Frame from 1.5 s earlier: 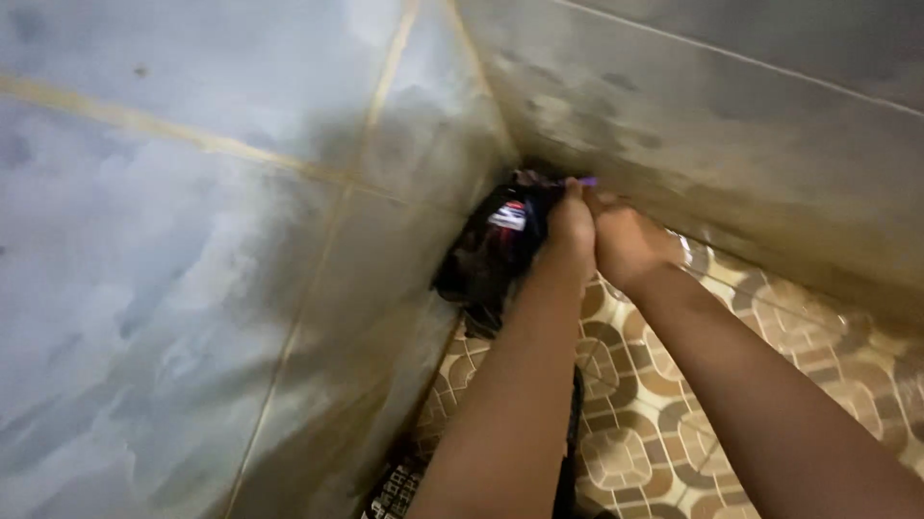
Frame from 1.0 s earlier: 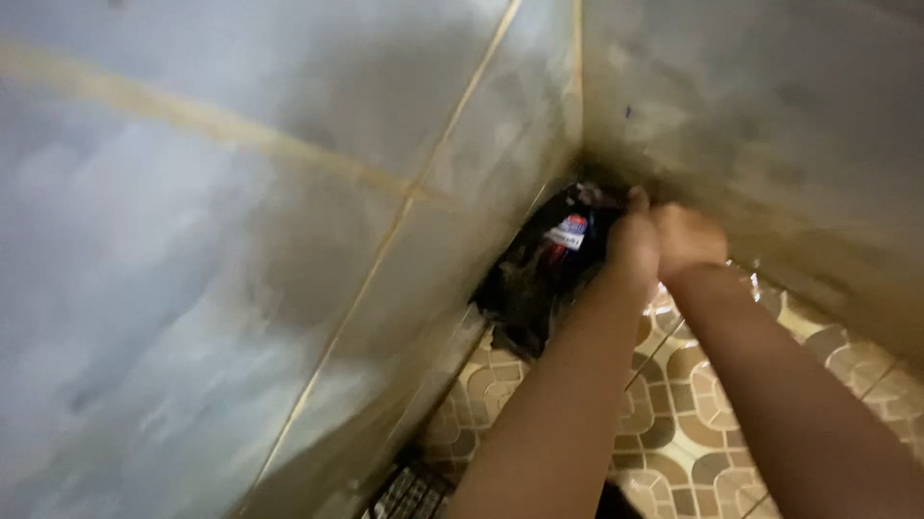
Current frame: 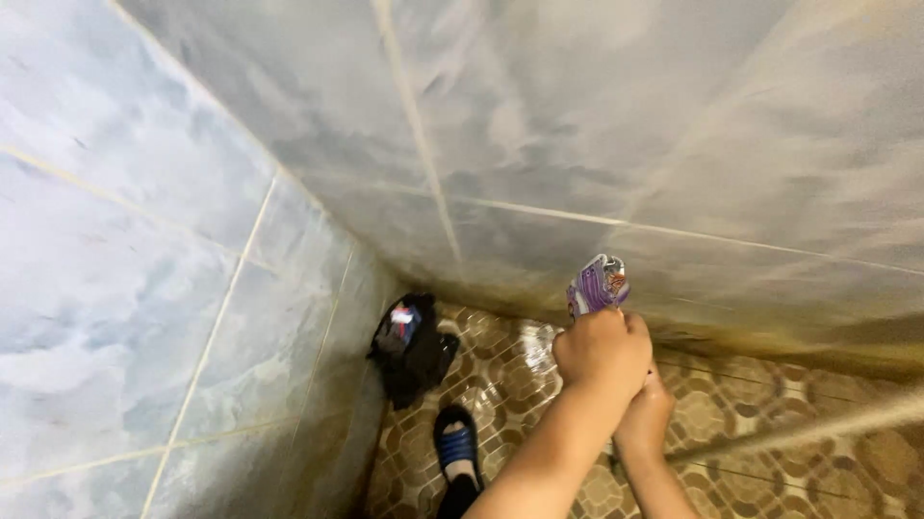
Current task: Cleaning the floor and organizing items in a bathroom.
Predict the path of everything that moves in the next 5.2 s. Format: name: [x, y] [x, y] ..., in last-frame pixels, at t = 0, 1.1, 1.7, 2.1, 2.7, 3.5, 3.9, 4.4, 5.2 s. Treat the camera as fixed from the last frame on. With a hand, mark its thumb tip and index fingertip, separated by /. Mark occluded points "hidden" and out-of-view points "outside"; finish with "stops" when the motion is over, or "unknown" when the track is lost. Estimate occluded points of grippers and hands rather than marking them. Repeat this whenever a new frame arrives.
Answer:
purple detergent pouch: [599, 296] outside hidden outside outside hidden hidden hidden hidden
left hand: [632, 313]/[619, 335] outside outside outside outside outside unknown

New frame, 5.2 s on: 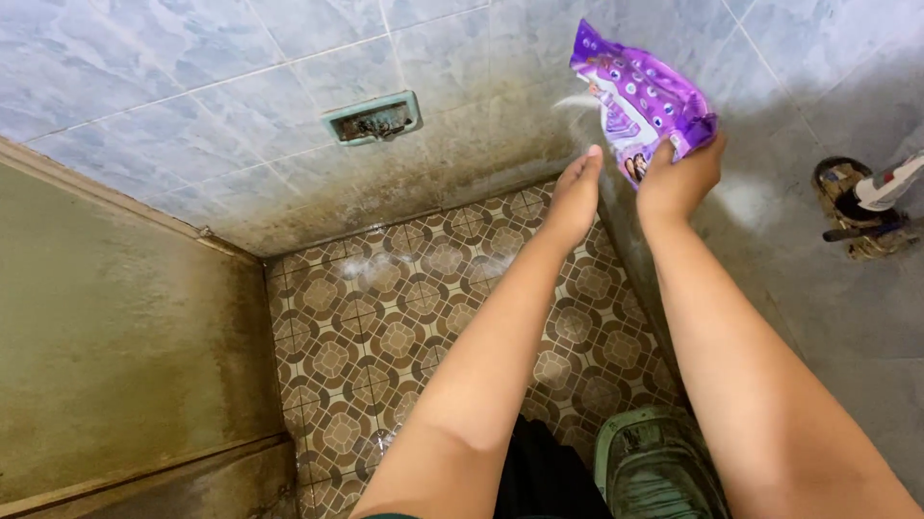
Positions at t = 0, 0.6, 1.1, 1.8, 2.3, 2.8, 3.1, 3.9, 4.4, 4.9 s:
purple detergent pouch: [642, 105] [593, 100] [526, 95] [426, 167] [325, 205] [237, 198] [199, 187] [408, 139] [534, 113] [660, 107]
left hand: [596, 150]/[602, 154] [563, 153]/[575, 156] [501, 150]/[520, 151] [403, 183]/[419, 186] [342, 223]/[333, 228] [259, 221]/[262, 226] [201, 214]/[233, 206] [378, 165]/[411, 165] [507, 148]/[534, 153] [604, 151]/[606, 165]
right hand: [672, 144]/[710, 122] [614, 135]/[636, 117] [560, 129]/[584, 109] [457, 186]/[470, 173] [359, 209]/[370, 194] [267, 195]/[281, 181] [239, 187]/[235, 173] [442, 165]/[446, 148] [571, 139]/[588, 126] [694, 137]/[712, 117]

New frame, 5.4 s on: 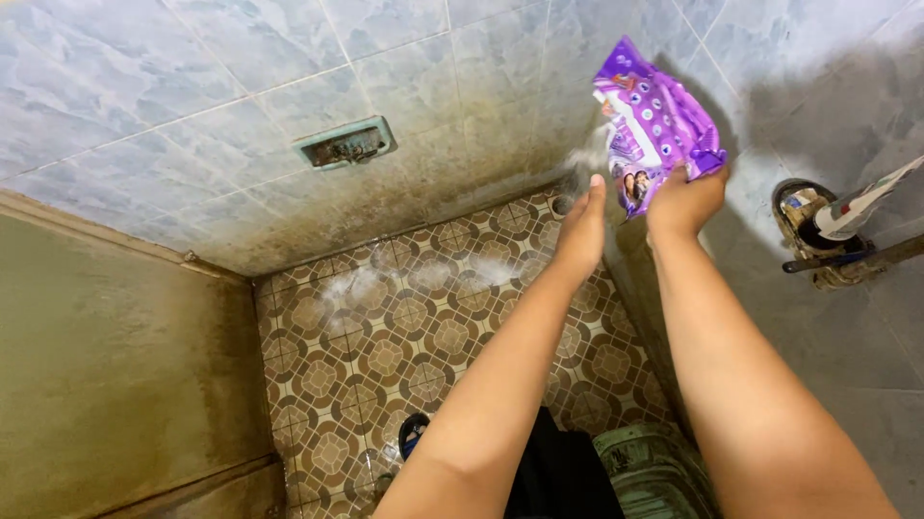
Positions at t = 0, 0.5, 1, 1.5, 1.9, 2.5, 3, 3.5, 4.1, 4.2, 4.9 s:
purple detergent pouch: [657, 127] [559, 156] [443, 204] [283, 338] [190, 415] [128, 489] [111, 464] [90, 414] [141, 431] [112, 455] [132, 518]
left hand: [596, 180]/[600, 189] [519, 185]/[542, 185] [404, 236]/[428, 230] [284, 353]/[284, 350] [171, 458]/[194, 439] outside/[100, 501] [90, 504]/[117, 479] [20, 456]/[77, 414] [93, 451]/[101, 438] [91, 473]/[96, 455] outside/[169, 513]
right hand: [684, 165]/[704, 152] [591, 186]/[605, 175] [482, 233]/[483, 228] [315, 332]/[319, 311] [220, 400]/[222, 383] [159, 459]/[145, 447] [164, 453]/[165, 426] [173, 402]/[172, 406] [194, 438]/[174, 421] [220, 457]/[161, 444] outside/[122, 512]

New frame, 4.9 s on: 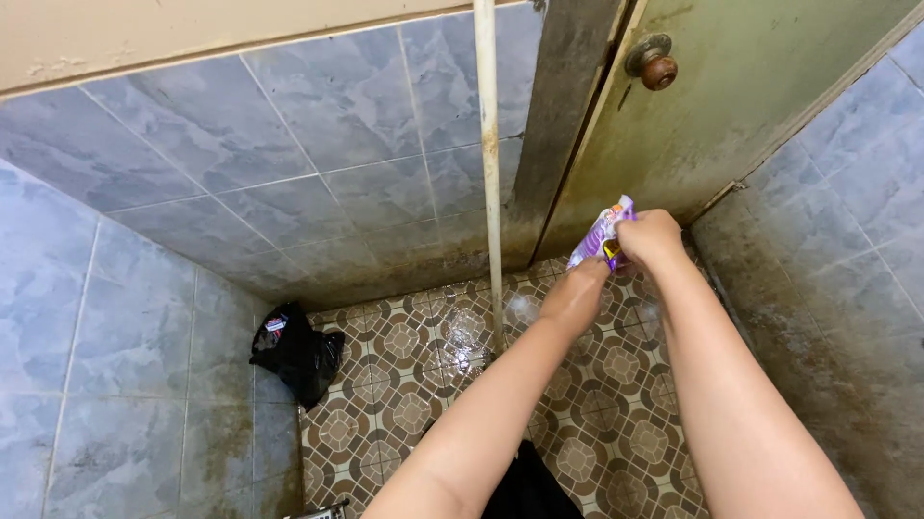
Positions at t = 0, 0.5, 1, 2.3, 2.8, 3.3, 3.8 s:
purple detergent pouch: [603, 241] [571, 206] [392, 251] [301, 312] [286, 315] [283, 296] [283, 296]
left hand: [593, 283]/[605, 272] [621, 206]/[616, 222] [455, 239]/[472, 253] [354, 327]/[363, 327] [338, 311]/[345, 309] [342, 290]/[340, 294] [366, 277]/[364, 272]
right hand: [614, 221]/[615, 237] [603, 231]/[598, 221] [461, 263]/[458, 239] [367, 327]/[354, 327] [343, 314]/[335, 311] [339, 312]/[334, 292] [363, 295]/[362, 273]

